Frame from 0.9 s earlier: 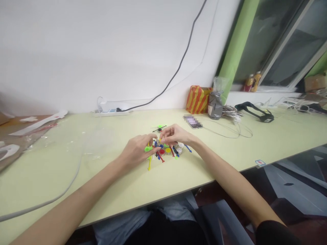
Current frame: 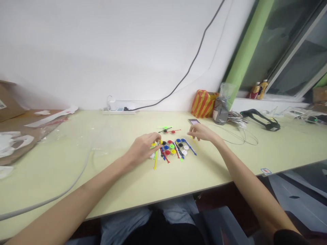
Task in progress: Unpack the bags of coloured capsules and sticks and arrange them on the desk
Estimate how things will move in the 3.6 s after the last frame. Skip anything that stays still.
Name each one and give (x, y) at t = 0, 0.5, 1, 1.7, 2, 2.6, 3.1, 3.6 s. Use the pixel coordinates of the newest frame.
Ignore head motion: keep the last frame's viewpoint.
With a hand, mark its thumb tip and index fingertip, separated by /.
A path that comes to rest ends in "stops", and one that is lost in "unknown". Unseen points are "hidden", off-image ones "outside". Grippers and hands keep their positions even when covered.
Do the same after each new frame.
yellow plastic stick: (194, 144) (188, 136) (161, 139) (157, 139) (157, 142) (154, 141) stops
right hand: (186, 135)/(190, 136) (182, 134)/(187, 135) (161, 132)/(166, 136) (157, 141)/(159, 142) (157, 141)/(157, 142) (157, 139)/(157, 141) (160, 139)/(155, 139) (161, 140)/(156, 138)

